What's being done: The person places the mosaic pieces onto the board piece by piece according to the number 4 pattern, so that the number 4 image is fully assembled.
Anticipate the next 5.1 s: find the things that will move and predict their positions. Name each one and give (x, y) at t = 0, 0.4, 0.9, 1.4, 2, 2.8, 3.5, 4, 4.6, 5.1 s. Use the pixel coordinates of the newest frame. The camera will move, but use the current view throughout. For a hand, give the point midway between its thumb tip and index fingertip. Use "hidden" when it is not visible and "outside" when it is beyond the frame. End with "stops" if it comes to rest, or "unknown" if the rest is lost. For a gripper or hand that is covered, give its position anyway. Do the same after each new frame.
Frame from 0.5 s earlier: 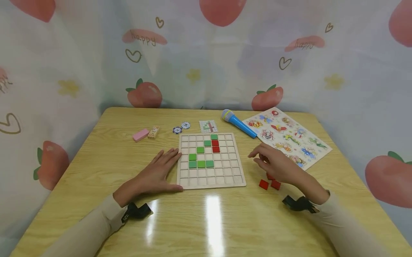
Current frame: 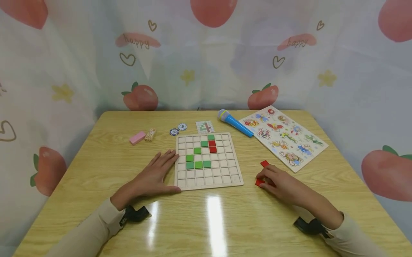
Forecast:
red square mosaic tile: (259, 183) (259, 182) (234, 161) (214, 155) stops
red square mosaic tile: (272, 184) (272, 184) (272, 184) (272, 184) (272, 184) (272, 182) (223, 163) (214, 163) stops
right hand: (261, 184) (259, 185) (234, 164) (214, 159) (243, 161) (275, 187) (227, 167) (217, 166) (275, 161) (277, 170)

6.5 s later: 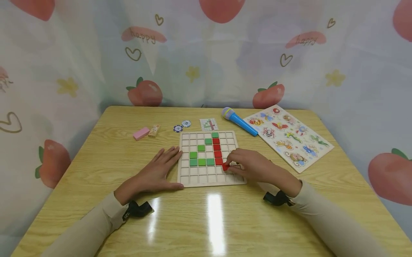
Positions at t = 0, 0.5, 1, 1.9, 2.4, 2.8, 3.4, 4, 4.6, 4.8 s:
red square mosaic tile: (269, 163) (269, 163) (269, 163) (270, 163) (268, 164) (234, 173) (221, 177) stops
right hand: (230, 171) (222, 174) (224, 176) (274, 166) (271, 166) (238, 177) (224, 183) (225, 185) (273, 174) (276, 178)

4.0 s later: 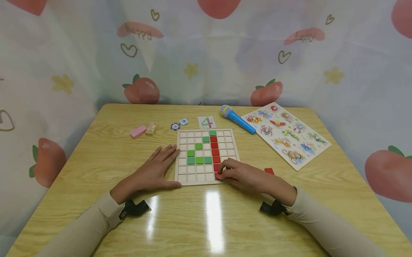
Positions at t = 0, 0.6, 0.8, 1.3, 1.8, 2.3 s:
red square mosaic tile: (269, 171) (269, 171) (269, 172) (270, 172) (250, 161) (225, 159)
right hand: (222, 183) (270, 172) (273, 176) (270, 174) (249, 166) (225, 163)

